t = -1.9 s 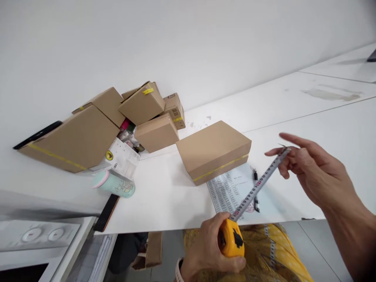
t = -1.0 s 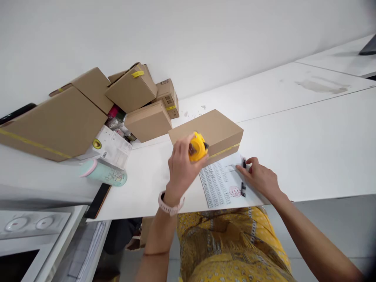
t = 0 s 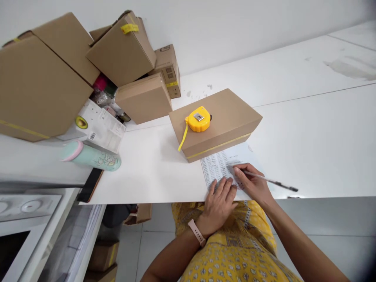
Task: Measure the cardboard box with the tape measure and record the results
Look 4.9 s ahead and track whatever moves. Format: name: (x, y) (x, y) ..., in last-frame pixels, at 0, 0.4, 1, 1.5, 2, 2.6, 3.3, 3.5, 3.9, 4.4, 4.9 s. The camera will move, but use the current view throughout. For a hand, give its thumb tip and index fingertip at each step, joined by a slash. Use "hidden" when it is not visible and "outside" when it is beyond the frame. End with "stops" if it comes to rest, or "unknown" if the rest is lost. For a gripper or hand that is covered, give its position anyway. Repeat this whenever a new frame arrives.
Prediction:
black and clear pen: (267, 179) (264, 177) (259, 177) stops
right hand: (236, 168)/(235, 171) (232, 170)/(239, 176) (231, 172)/(238, 178) (232, 172)/(239, 178) stops

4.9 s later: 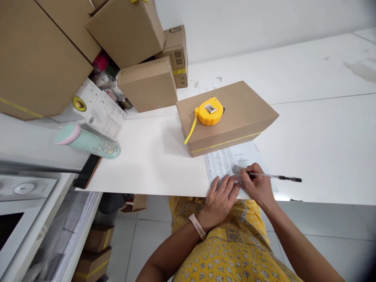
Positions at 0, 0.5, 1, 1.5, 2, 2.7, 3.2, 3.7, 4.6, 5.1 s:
yellow tape measure: (210, 111) (210, 111) (208, 112) (228, 129) (187, 122) (169, 125) (168, 131) (172, 146) (167, 156) (203, 201)
cardboard box with yellow tape: (227, 118) (227, 118) (227, 118) (227, 118) (227, 118) (227, 118) (223, 127) (219, 130) (216, 131) (220, 132)
black and clear pen: (271, 176) (287, 186) (287, 197) stops
printed report sheet: (233, 164) (234, 167) (249, 183) stops
left hand: (237, 198)/(238, 184) (240, 201)/(239, 185) (224, 128)/(205, 106) (242, 119)/(230, 109) (193, 113)/(184, 107) (166, 116)/(167, 121) (165, 120)/(169, 127) (170, 138)/(176, 146) (165, 151)/(176, 152) (209, 226)/(216, 189)
right hand: (239, 169)/(246, 175) (249, 165)/(252, 169) (264, 162)/(259, 151) (292, 133)/(259, 141) (297, 81)/(289, 96) (255, 97)/(261, 107) (253, 97)/(262, 108) (250, 99)/(260, 109) (248, 100)/(257, 111) (271, 76)/(265, 92)

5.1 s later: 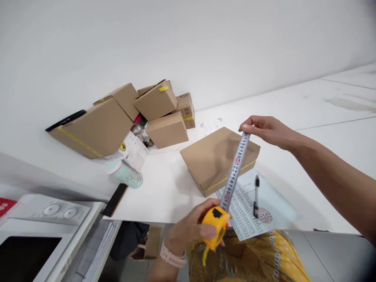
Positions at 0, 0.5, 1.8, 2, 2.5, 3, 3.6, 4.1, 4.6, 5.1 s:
yellow tape measure: (215, 226) (209, 201) (171, 161) (178, 157) (164, 158) (162, 162) (163, 162) (165, 162) (209, 211) (218, 193)
cardboard box with yellow tape: (219, 160) (216, 161) (217, 166) (217, 166) (215, 165) (216, 165) (215, 165) (216, 165) (214, 167) (214, 167)
left hand: (214, 229)/(222, 206) (207, 195)/(212, 189) (172, 160)/(183, 163) (179, 155)/(189, 161) (163, 154)/(176, 158) (160, 157)/(174, 161) (161, 157)/(173, 163) (163, 159)/(175, 161) (197, 197)/(215, 198) (208, 180)/(222, 185)
right hand: (240, 126)/(244, 133) (245, 153)/(246, 153) (251, 140)/(246, 143) (241, 141)/(239, 142) (235, 146)/(236, 146) (238, 147)/(233, 144) (238, 145)/(236, 140) (239, 148)/(241, 150) (215, 132)/(215, 137) (210, 140)/(205, 141)

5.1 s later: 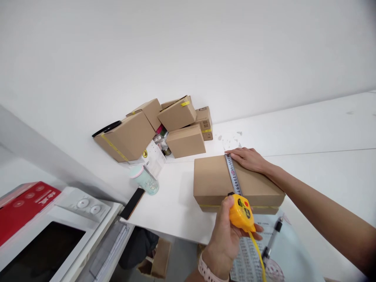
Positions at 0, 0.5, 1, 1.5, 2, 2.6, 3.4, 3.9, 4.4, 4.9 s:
yellow tape measure: (241, 212) (244, 221) (251, 237) (248, 231) (195, 215) (238, 231) (250, 247) (252, 240) (230, 234) (232, 265)
cardboard box with yellow tape: (236, 183) (236, 183) (236, 183) (236, 183) (237, 181) (240, 175) (237, 175) (236, 175) (237, 171) (232, 160)
left hand: (231, 195)/(246, 204) (238, 205)/(247, 210) (254, 225)/(248, 208) (244, 223)/(248, 217) (193, 209)/(191, 201) (243, 233)/(230, 208) (255, 252)/(242, 222) (256, 243)/(247, 221) (233, 238)/(226, 211) outside/(237, 243)
right hand: (231, 153)/(225, 154) (229, 156)/(223, 157) (229, 156)/(223, 157) (232, 151)/(225, 151) (283, 174)/(271, 165) (257, 150)/(257, 151) (252, 156)/(232, 151) (250, 157)/(232, 151) (242, 155)/(236, 143) (244, 139)/(238, 143)

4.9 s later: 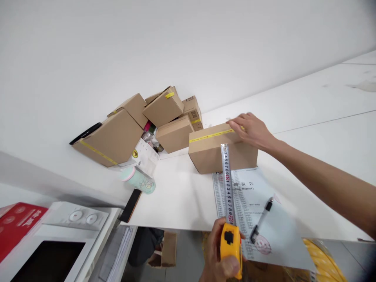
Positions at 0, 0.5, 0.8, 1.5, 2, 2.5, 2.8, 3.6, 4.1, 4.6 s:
yellow tape measure: (231, 248) (250, 237) (213, 168) (204, 135) stops
black and clear pen: (261, 220) (261, 220) (261, 220) (260, 224) (321, 188) (280, 174) (275, 174) (259, 175) stops
printed report sheet: (254, 217) (254, 217) (254, 217) (254, 217) (251, 190) (254, 177) (250, 177) (244, 174) stops
right hand: (231, 124)/(226, 129) (261, 199)/(252, 198) (273, 202)/(260, 197) (272, 207)/(273, 216) (291, 192)/(294, 191) (261, 184)/(266, 187) (261, 186)/(269, 192) (258, 189)/(267, 196) stops

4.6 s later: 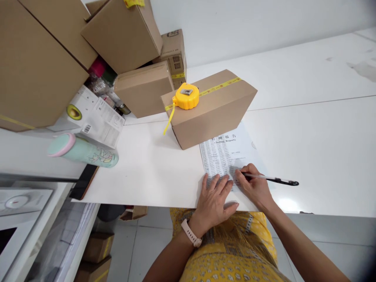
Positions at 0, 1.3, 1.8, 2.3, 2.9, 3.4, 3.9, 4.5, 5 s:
black and clear pen: (267, 179) (270, 179) (269, 178) (269, 178) (270, 178) (270, 179) (270, 179) (284, 187) (260, 179)
left hand: (240, 205)/(234, 182) (240, 205)/(234, 182) (240, 204)/(234, 182) (239, 204)/(233, 182) (240, 205)/(234, 182) (240, 204)/(234, 182) (240, 204)/(234, 182) (240, 204)/(234, 183) (204, 142)/(198, 129)
right hand: (234, 170)/(241, 177) (236, 170)/(242, 177) (237, 170)/(242, 176) (237, 170)/(242, 177) (237, 170)/(243, 176) (237, 169)/(244, 176) (237, 170)/(244, 176) (243, 167)/(247, 171) (263, 163)/(255, 148)

